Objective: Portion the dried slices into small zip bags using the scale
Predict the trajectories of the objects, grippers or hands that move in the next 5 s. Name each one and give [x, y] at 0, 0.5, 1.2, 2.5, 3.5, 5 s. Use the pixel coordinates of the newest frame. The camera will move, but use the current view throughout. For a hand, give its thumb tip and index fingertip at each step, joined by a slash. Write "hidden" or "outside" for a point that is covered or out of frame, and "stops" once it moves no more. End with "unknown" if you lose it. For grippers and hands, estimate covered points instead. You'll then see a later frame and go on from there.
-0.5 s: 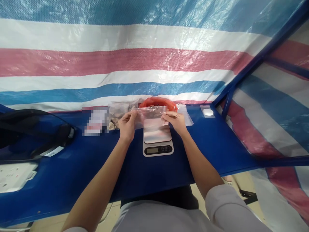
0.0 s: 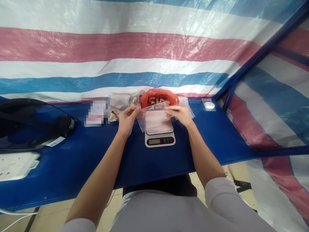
clear zip bag: [153, 117] [160, 116] [185, 111] [184, 108] stops
left hand: [141, 108]/[141, 109] [163, 108]/[161, 111] [179, 109]/[179, 111] [187, 120]/[184, 116] [181, 115]/[180, 112] [140, 128]/[139, 120]
right hand: [165, 111]/[165, 109] [173, 109]/[172, 106] [192, 100]/[190, 99] [181, 105]/[177, 103] [186, 109]/[181, 106] [174, 125]/[171, 118]

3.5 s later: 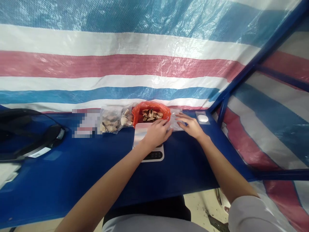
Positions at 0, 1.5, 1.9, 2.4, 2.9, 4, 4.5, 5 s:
clear zip bag: [127, 117] [127, 117] [127, 117] [127, 117] [126, 118] [135, 130] [136, 133] [140, 132]
left hand: [172, 129]/[171, 125] [130, 141]/[131, 132] [125, 136]/[128, 131] [127, 124]/[131, 116] [122, 120]/[124, 113] [127, 129]/[126, 124] [127, 132]/[126, 127] [124, 129]/[121, 125]
right hand: [178, 122]/[173, 119] [166, 139]/[164, 131] [168, 135]/[164, 129] [166, 133]/[164, 128] [166, 133]/[164, 128] [149, 124]/[149, 118] [147, 126]/[149, 122] [149, 127]/[151, 124]

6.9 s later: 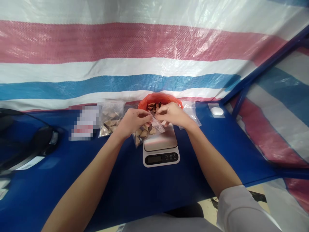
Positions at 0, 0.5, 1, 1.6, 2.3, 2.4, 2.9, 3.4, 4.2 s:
clear zip bag: [148, 128] [150, 126] [149, 127] [151, 122] [153, 119] [154, 118] [152, 119] [151, 124] [153, 110]
left hand: [154, 118]/[152, 121] [153, 115]/[149, 124] [148, 119]/[146, 123] [156, 123]/[155, 110] [159, 122]/[157, 111] [160, 122]/[157, 111] [160, 124]/[157, 112] [153, 130]/[148, 124] [149, 115]/[145, 113]
right hand: [158, 119]/[155, 121] [159, 117]/[157, 119] [158, 118]/[158, 119] [160, 118]/[161, 120] [163, 110]/[163, 113] [160, 109]/[159, 112] [154, 119]/[153, 123] [164, 114]/[161, 111] [167, 97]/[164, 94]

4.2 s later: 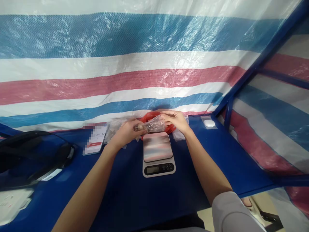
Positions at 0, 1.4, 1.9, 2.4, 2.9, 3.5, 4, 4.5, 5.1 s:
clear zip bag: [152, 126] [152, 114] [152, 115] [153, 112] [151, 114] [149, 110] [148, 111] [145, 112] [142, 115]
left hand: [148, 130]/[145, 129] [148, 106]/[145, 106] [147, 109]/[143, 106] [147, 107]/[144, 108] [145, 108]/[142, 109] [140, 105]/[140, 106] [142, 107]/[140, 107] [139, 109]/[137, 111] [134, 114]/[136, 115]
right hand: [161, 115]/[159, 113] [162, 114]/[161, 115] [160, 116]/[158, 117] [162, 113]/[162, 114] [158, 118]/[157, 118] [159, 115]/[158, 115] [158, 113]/[158, 114] [156, 113]/[156, 113] [154, 117]/[155, 117]

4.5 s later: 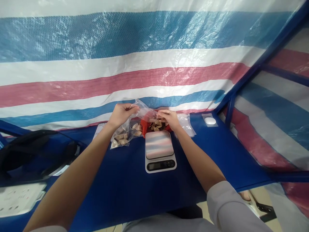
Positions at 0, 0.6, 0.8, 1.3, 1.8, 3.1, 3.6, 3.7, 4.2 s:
clear zip bag: [146, 111] [143, 115] [144, 117] [146, 119] [148, 134] [165, 135] [186, 130] [187, 128] [185, 123]
left hand: [140, 109]/[139, 111] [136, 113]/[137, 115] [137, 115]/[138, 116] [138, 117]/[139, 116] [139, 133]/[139, 133] [166, 132]/[166, 132] [178, 130]/[179, 129] [181, 132]/[182, 129] [189, 139]/[187, 137]
right hand: [157, 112]/[157, 112] [155, 116]/[156, 116] [152, 118]/[154, 117] [156, 116]/[157, 117] [160, 131]/[161, 127] [178, 127]/[177, 121] [191, 118]/[190, 116] [191, 116]/[190, 114] [185, 114]/[183, 114]

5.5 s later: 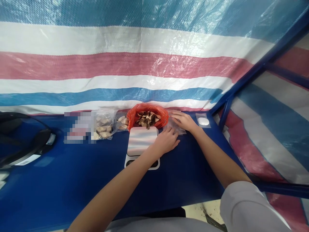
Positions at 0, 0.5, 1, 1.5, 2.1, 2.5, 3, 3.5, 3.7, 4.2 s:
left hand: [179, 140]/[177, 134] [158, 138]/[159, 132] [126, 144]/[128, 135] [127, 145]/[128, 135] [125, 142]/[128, 135] [125, 142]/[128, 136] [125, 143]/[129, 137] [125, 144]/[129, 137] [125, 145]/[128, 138] [123, 142]/[126, 137]
right hand: [173, 118]/[168, 116] [172, 132]/[168, 128] [163, 144]/[161, 137] [163, 144]/[161, 137] [163, 140]/[160, 134] [147, 127]/[148, 123] [146, 121]/[145, 120] [154, 131]/[152, 127] [164, 138]/[161, 134] [164, 143]/[161, 138]

